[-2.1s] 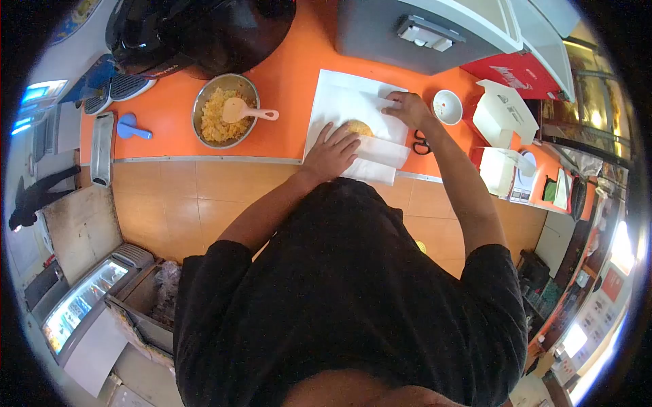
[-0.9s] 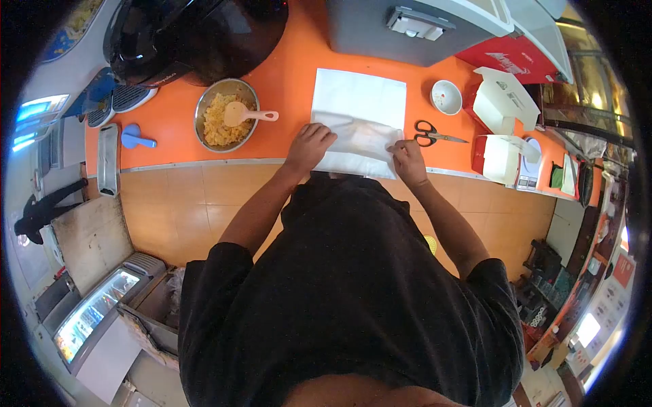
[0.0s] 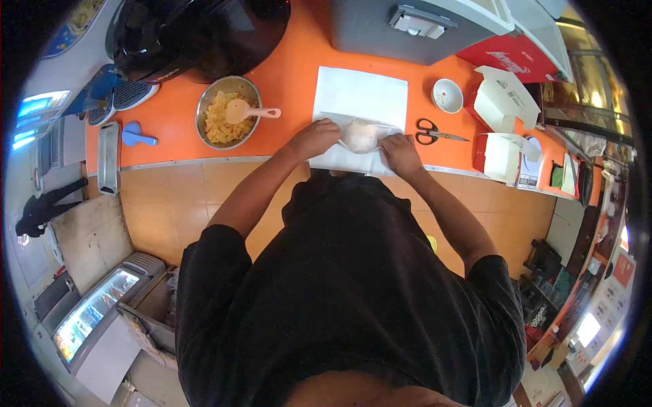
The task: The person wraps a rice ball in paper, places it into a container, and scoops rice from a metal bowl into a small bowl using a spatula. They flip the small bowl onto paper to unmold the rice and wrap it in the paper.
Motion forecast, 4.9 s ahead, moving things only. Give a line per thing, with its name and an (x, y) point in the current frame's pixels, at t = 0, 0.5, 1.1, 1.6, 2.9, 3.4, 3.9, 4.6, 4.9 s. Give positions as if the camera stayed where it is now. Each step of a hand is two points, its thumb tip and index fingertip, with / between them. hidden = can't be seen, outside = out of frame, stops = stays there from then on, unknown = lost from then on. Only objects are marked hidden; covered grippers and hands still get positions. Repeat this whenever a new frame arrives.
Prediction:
rice ball in white wrapping paper: (360, 136) (360, 132) (361, 133) (360, 134) (363, 133) (351, 128) (364, 136) (490, 185) (521, 167)
left hand: (337, 142)/(337, 138) (341, 134)/(339, 124) (339, 121)/(340, 117) (343, 127)/(343, 125) (359, 148)/(361, 119) (352, 148)/(352, 115) (347, 124)/(349, 116) (488, 173)/(481, 165) (509, 148)/(501, 146)
right hand: (382, 150)/(380, 144) (377, 141)/(384, 134) (378, 141)/(382, 128) (382, 149)/(378, 139) (363, 146)/(379, 132) (344, 129)/(358, 118) (376, 133)/(368, 121) (487, 186)/(483, 172) (523, 162)/(512, 157)

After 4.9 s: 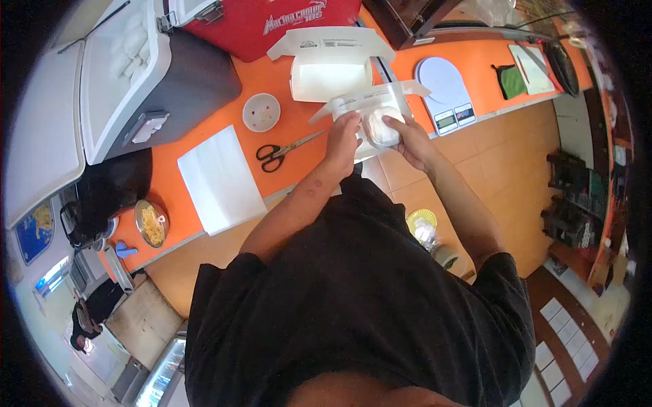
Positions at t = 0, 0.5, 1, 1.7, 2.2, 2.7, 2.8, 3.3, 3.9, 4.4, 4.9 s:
rice ball in white wrapping paper: (384, 126) (370, 116) (364, 120) (317, 143) hidden hidden hidden hidden hidden hidden hidden
pale pink rice spatula: (159, 220) (159, 220) (159, 220) (159, 220) (159, 219) (275, 128) (290, 116) (195, 162) (137, 220) (157, 219) (158, 222)
small white bowl: (262, 112) (262, 112) (262, 112) (262, 112) (262, 112) (262, 112) (263, 111) (196, 198) (136, 240) (136, 240) (136, 245)
left hand: (356, 114)/(356, 114) (354, 121)/(353, 119) (351, 120)/(357, 121) (190, 229)/(191, 226) (153, 249)/(157, 243) (178, 240)/(186, 241) (181, 241)/(189, 241) (156, 225)/(163, 215) (130, 244)/(132, 233) (129, 240)/(131, 232) (129, 247)/(133, 239)
right hand: (386, 117)/(379, 117) (368, 118)/(373, 99) (375, 117)/(375, 106) (253, 166)/(257, 164) (165, 223)/(162, 213) (254, 131)/(258, 141) (268, 119)/(271, 128) (202, 205)/(209, 194) (136, 224)/(138, 216) (152, 220)/(159, 214) (153, 224)/(162, 220)

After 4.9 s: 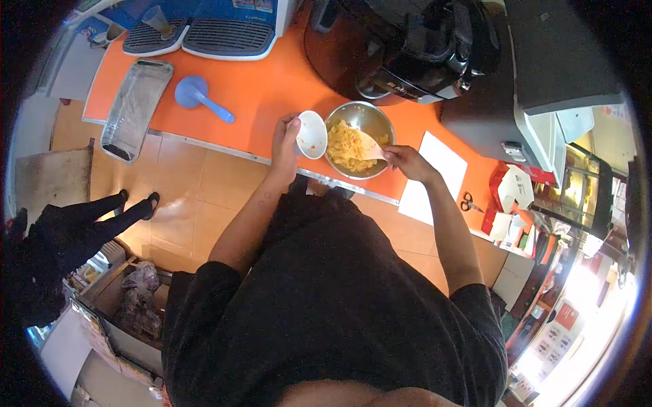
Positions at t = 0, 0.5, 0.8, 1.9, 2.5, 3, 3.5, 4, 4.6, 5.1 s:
pale pink rice spatula: (373, 152) (363, 141) (400, 136) (373, 146) (363, 141) (400, 137) (394, 147) (394, 142) (382, 168) (374, 156)
small white bowl: (311, 134) (352, 129) (326, 129) (317, 138) (352, 131) (284, 121) stops
metal mixing bowl: (359, 140) (359, 140) (359, 140) (359, 140) (359, 140) (359, 140) (359, 140) (377, 151) (381, 148) (380, 144)
left hand: (293, 121)/(299, 117) (335, 110)/(351, 113) (301, 112)/(322, 110) (295, 123)/(311, 121) (332, 111)/(352, 111) (264, 116)/(273, 108) (325, 145)/(324, 141) (348, 151)/(342, 148) (351, 158)/(347, 156) (353, 158)/(349, 155)
right hand: (385, 153)/(382, 157) (388, 165)/(382, 151) (420, 160)/(423, 158) (383, 150)/(381, 158) (389, 167)/(383, 151) (418, 159)/(419, 150) (410, 146)/(410, 146) (412, 162)/(414, 161) (394, 173)/(392, 174) (383, 166)/(380, 160)

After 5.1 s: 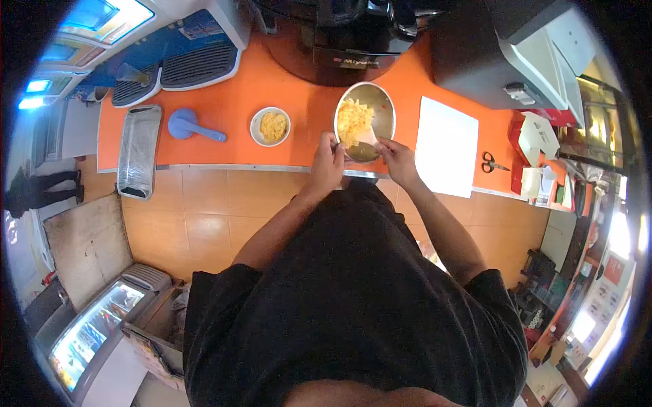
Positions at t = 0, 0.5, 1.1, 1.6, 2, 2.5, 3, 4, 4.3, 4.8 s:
pale pink rice spatula: (368, 136) (374, 133) (384, 129) (380, 120) (364, 119) (367, 125) (371, 115) (355, 129) (363, 131) (357, 139)
small white bowl: (270, 126) (270, 126) (272, 121) (341, 123) (346, 111) (351, 121) (322, 121) (278, 136) stops
metal mixing bowl: (365, 122) (354, 124) (349, 125) (349, 125) (349, 125) (349, 125) (349, 125) (354, 124) (352, 117) (351, 111)
left hand: (342, 144)/(338, 142) (326, 143)/(323, 142) (291, 133)/(256, 114) (354, 144)/(329, 104) (360, 131)/(334, 94) (362, 142)/(336, 99) (343, 139)/(305, 104) (330, 146)/(323, 143) (325, 146)/(316, 146) (335, 146)/(326, 148)
right hand: (379, 145)/(377, 139) (388, 145)/(382, 140) (403, 143)/(397, 138) (403, 131)/(399, 124) (395, 158)/(383, 134) (397, 133)/(394, 135) (398, 126)/(399, 122) (391, 149)/(380, 137) (396, 152)/(385, 138) (373, 151)/(370, 148)

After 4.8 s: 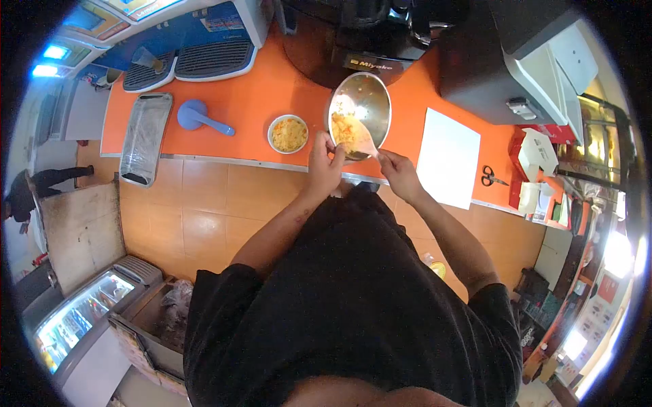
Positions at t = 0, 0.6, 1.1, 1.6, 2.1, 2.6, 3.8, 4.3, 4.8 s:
pale pink rice spatula: (364, 142) (364, 139) (382, 139) (383, 135) (386, 121) (373, 122) (402, 115) (389, 113) (382, 122)
small white bowl: (287, 134) (287, 134) (287, 134) (287, 132) (348, 123) (355, 114) (371, 129) (373, 135) (364, 132)
metal mixing bowl: (360, 115) (364, 124) (368, 129) stops
left hand: (342, 147)/(334, 149) (343, 153)/(336, 154) (318, 173)/(305, 162) (301, 147)/(270, 119) (357, 144)/(334, 101) (369, 137)/(344, 96) (393, 141)/(362, 107) (391, 146)/(360, 115) (389, 145)/(355, 111)
right hand: (378, 155)/(375, 152) (381, 150)/(369, 146) (405, 156)/(394, 151) (407, 150)/(394, 147) (410, 136)/(402, 132) (403, 154)/(395, 137) (425, 116)/(430, 125) (415, 116)/(417, 125) (409, 126)/(409, 132)

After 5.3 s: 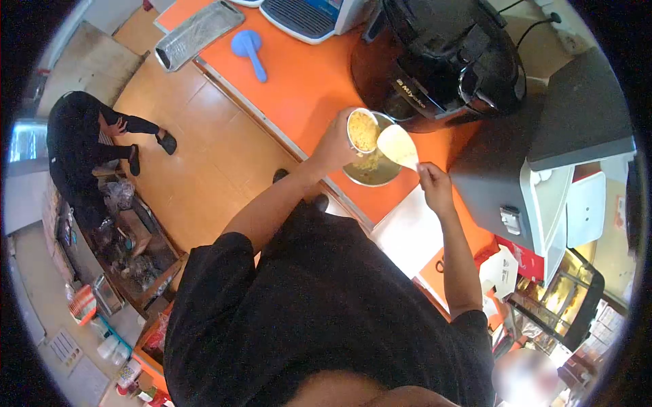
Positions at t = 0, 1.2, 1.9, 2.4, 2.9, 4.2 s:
pale pink rice spatula: (401, 151) (375, 141) (379, 164) (362, 151) (358, 137) (331, 117)
small white bowl: (363, 131) (310, 113) stops
metal mixing bowl: (372, 151) (372, 151) (379, 158) (375, 131) (371, 126) (368, 149)
left hand: (374, 154)/(359, 111) (318, 134)/(304, 102) (350, 158)/(344, 154) (345, 145)/(336, 140) (340, 145)/(328, 142) (316, 134)/(296, 93)
right hand: (416, 168)/(413, 172) (394, 170)/(391, 157) (390, 191)/(389, 178) (366, 178)/(371, 170) (364, 161)/(358, 151) (342, 143)/(346, 127)

